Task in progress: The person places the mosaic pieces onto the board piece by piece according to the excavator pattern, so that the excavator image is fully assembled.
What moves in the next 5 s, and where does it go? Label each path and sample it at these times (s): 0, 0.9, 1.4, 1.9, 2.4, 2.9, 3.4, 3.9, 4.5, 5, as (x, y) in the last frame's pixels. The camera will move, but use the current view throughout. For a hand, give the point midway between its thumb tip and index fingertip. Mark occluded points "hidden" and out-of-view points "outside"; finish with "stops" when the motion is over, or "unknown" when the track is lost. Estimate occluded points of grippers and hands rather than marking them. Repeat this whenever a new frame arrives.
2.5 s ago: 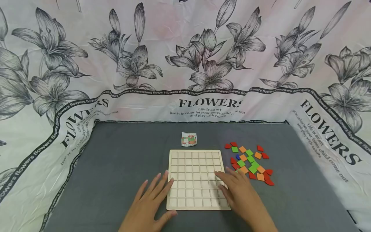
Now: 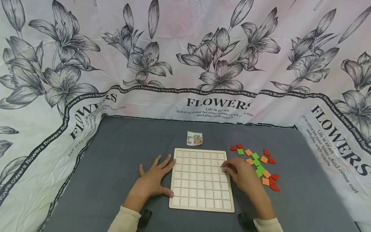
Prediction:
right hand: (225, 168) (226, 168) (227, 168) (230, 166) (244, 159) (255, 167) (252, 175) (249, 173) (248, 173) (243, 174)

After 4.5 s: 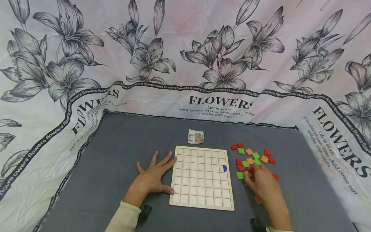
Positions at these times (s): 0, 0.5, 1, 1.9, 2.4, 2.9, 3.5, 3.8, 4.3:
orange square tile: (247, 174) (245, 174) (224, 172) (224, 175) stops
green square tile: (240, 175) (240, 175) (240, 175) (240, 175) (240, 175) (238, 174) (233, 172) (222, 169) (216, 167)
right hand: (248, 173) (243, 173) (225, 176) (228, 175) (240, 175) (241, 176) (237, 174) (226, 170) (219, 169)

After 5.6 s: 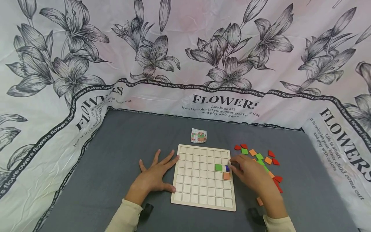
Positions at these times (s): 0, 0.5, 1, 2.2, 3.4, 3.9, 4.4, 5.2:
green square tile: (248, 164) (248, 164) (249, 164) (228, 169) (218, 176) stops
right hand: (232, 165) (245, 164) (249, 166) (230, 170) (222, 178) (220, 179) (236, 170) (259, 173)

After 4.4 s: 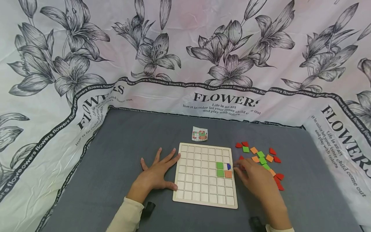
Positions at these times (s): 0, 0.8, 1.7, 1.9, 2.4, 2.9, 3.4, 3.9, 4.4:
green square tile: (264, 171) (265, 171) (261, 172) (254, 169) (221, 168) (213, 172) stops
right hand: (238, 167) (261, 171) (261, 172) (254, 169) (223, 169) (214, 173) (213, 173) (214, 173) (235, 162)

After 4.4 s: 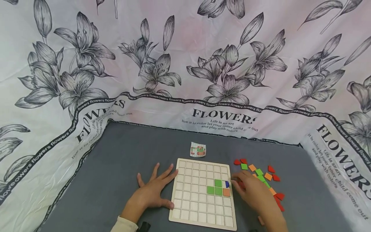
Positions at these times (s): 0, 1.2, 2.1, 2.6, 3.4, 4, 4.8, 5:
green square tile: (266, 184) (264, 185) (209, 183) (203, 189) stops
right hand: (234, 180) (264, 183) (211, 183) (204, 189) (204, 190) (221, 179) (260, 170) (263, 173)

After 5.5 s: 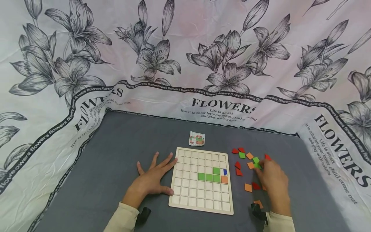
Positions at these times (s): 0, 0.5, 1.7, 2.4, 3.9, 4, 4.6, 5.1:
green square tile: (257, 165) (257, 165) (202, 169) stops
red mosaic tile: (239, 173) (239, 173) (239, 173) (239, 173) (231, 169) (225, 168) (209, 170) (208, 170)
right hand: (258, 167) (258, 165) (204, 169) (207, 167) (233, 169) (228, 168) (211, 170) (211, 171)

